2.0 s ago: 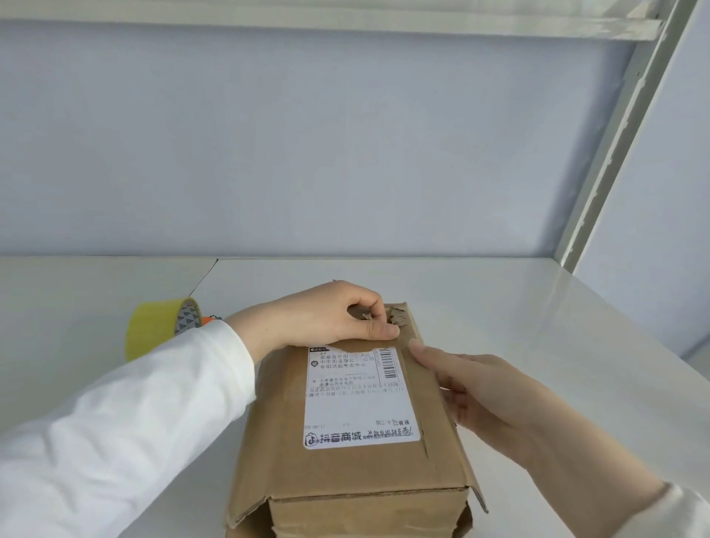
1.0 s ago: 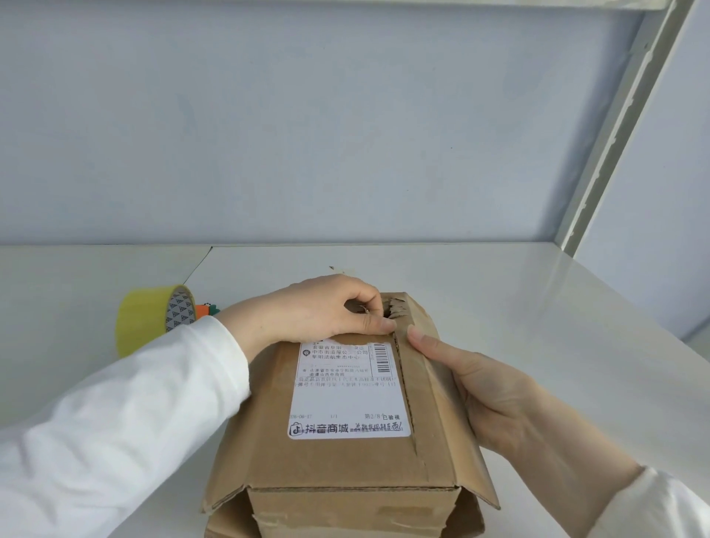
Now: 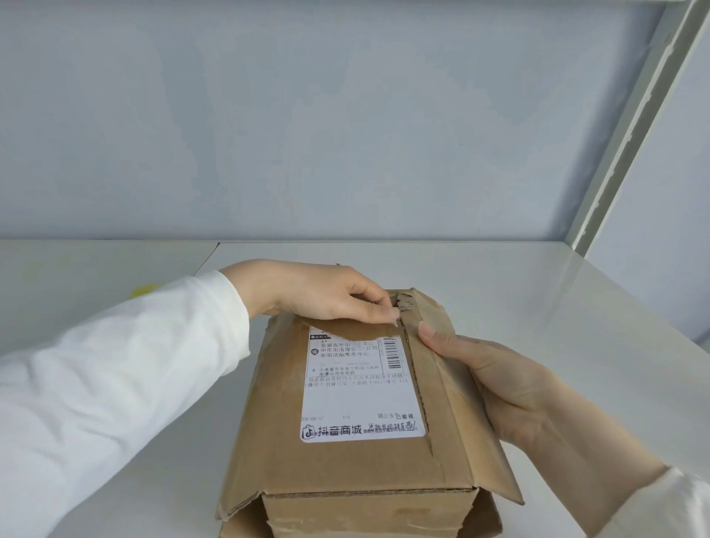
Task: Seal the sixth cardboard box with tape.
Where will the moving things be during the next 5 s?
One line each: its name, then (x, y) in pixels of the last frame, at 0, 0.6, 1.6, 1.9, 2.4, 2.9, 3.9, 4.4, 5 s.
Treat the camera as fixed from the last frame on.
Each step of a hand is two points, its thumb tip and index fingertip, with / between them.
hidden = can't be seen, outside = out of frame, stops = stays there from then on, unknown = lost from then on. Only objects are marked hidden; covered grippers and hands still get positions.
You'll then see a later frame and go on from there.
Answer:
brown cardboard box with white label: (362, 416) (362, 416) (366, 415) (364, 414) (367, 413) (367, 415) (376, 416) (373, 414) (373, 383)
left hand: (408, 318)/(390, 340) (406, 325)/(387, 330) (403, 316)/(410, 288) (404, 274)/(406, 266) (408, 312)/(394, 295) (406, 322)/(398, 299) (414, 318)/(398, 297) (396, 288)/(392, 297) (315, 279)/(301, 262)
right hand: (416, 340)/(387, 351) (411, 341)/(393, 350) (415, 337)/(395, 354) (426, 300)/(452, 292) (409, 302)/(405, 280) (402, 312)/(406, 282) (400, 301)/(394, 297) (397, 291)/(388, 297) (445, 311)/(413, 324)

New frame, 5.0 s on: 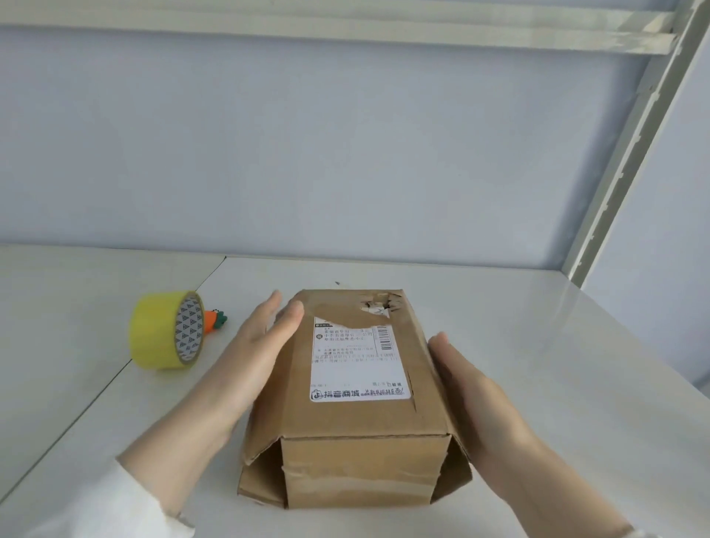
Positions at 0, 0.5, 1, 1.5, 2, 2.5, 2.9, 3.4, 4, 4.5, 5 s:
yellow tape roll: (166, 329) (166, 329) (166, 329) (166, 329) (157, 341) (98, 389) (96, 333) (237, 262) (360, 260) (371, 290) (287, 284)
orange carrot-shaped box cutter: (212, 321) (212, 321) (212, 321) (212, 321) (212, 321) (187, 325) (204, 263) (379, 200) (497, 389) hidden hidden
left hand: (306, 297)/(296, 280) (319, 325)/(318, 319) (309, 332)/(316, 311) (305, 317)/(286, 301) (190, 281)/(186, 263) (128, 338)/(145, 313) (154, 263)/(138, 285) (322, 180)/(289, 206) (375, 179)/(366, 198) (374, 209)/(363, 225) (327, 216)/(336, 231)
right hand: (427, 333)/(400, 345) (413, 342)/(371, 350) (400, 350)/(366, 357) (387, 333)/(369, 356) (208, 232)/(237, 225) (139, 318)/(145, 314) (141, 256)/(160, 250) (332, 174)/(347, 192) (489, 377)/(497, 376) (417, 320)/(404, 292) (251, 313)/(278, 297)

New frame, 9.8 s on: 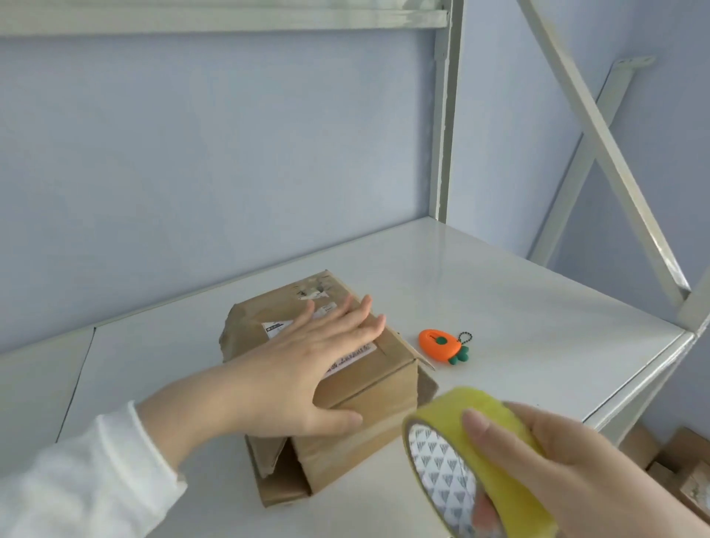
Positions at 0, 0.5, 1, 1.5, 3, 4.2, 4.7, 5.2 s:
brown cardboard box with white label: hidden (312, 336) (317, 337) (317, 336) (324, 292) stops
yellow tape roll: hidden (429, 297) (448, 386) (446, 390) (358, 375) (336, 398) stops
orange carrot-shaped box cutter: (442, 346) (442, 346) (442, 346) (442, 346) (397, 269) (361, 300) (346, 319) (383, 314)

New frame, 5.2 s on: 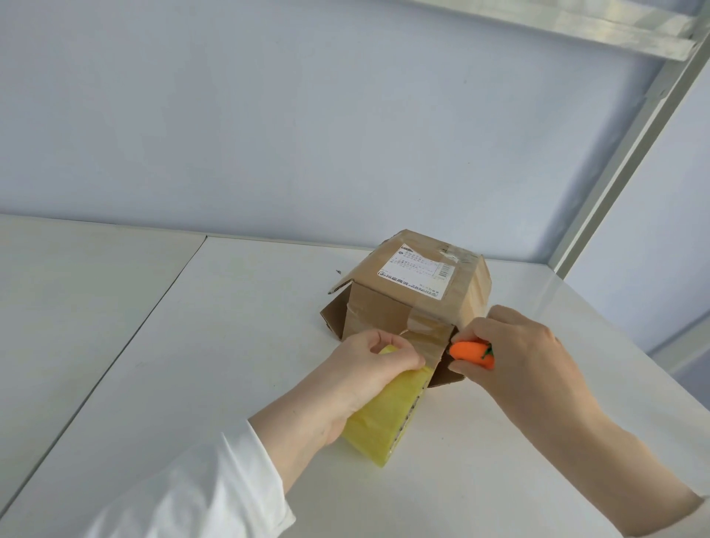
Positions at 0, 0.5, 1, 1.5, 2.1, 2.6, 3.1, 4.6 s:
brown cardboard box with white label: (410, 302) (410, 302) (410, 302) (410, 302) (410, 302) (423, 305) (439, 357) (454, 350)
yellow tape roll: (388, 410) (373, 426) (312, 430) (227, 427) (322, 347) stops
orange carrot-shaped box cutter: (473, 354) (481, 308) (369, 341) (307, 330) stops
left hand: (432, 360)/(423, 355) (421, 384)/(418, 360) (342, 382)/(342, 351) (274, 369)/(204, 289) (333, 314)/(336, 261) (435, 318)/(438, 284) (443, 258)/(414, 279) (417, 248)/(402, 294)
right hand: (449, 349)/(451, 341) (459, 301)/(462, 294) (335, 342)/(333, 324) (267, 317)/(271, 306) (396, 310)/(401, 290) (440, 321)/(431, 283) (562, 340)/(518, 300) (510, 413)/(510, 328)

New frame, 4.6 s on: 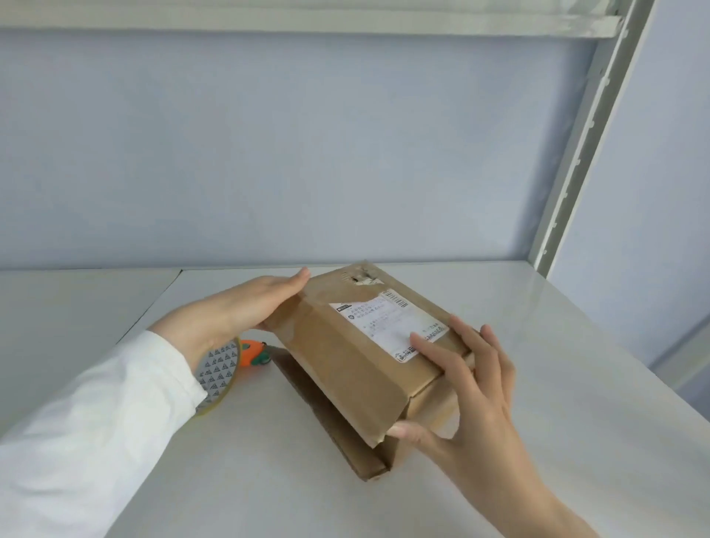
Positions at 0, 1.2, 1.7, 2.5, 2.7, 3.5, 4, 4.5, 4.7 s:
brown cardboard box with white label: (368, 361) (359, 428) (364, 424) (312, 408) stops
yellow tape roll: (211, 375) (211, 375) (211, 375) (205, 366) (171, 399) (77, 377) (167, 256) (295, 233) (329, 253)
orange carrot-shaped box cutter: (253, 354) (253, 354) (253, 354) (253, 354) (233, 344) (146, 283) (250, 143) (471, 256) (466, 361)
left hand: (318, 263)/(326, 309) (341, 350)/(333, 295) (356, 354)/(341, 295) (210, 306)/(217, 309) (169, 373)/(200, 319) (88, 285)/(104, 281) (223, 138)/(185, 179) (307, 117)/(291, 137) (319, 138)/(312, 159)
right hand: (380, 422)/(403, 333) (365, 380)/(341, 321) (355, 361)/(339, 337) (244, 287)/(248, 247) (196, 278)/(201, 246) (103, 293)/(107, 290) (211, 133)/(240, 144) (458, 243)/(463, 249) (458, 356)/(463, 358)

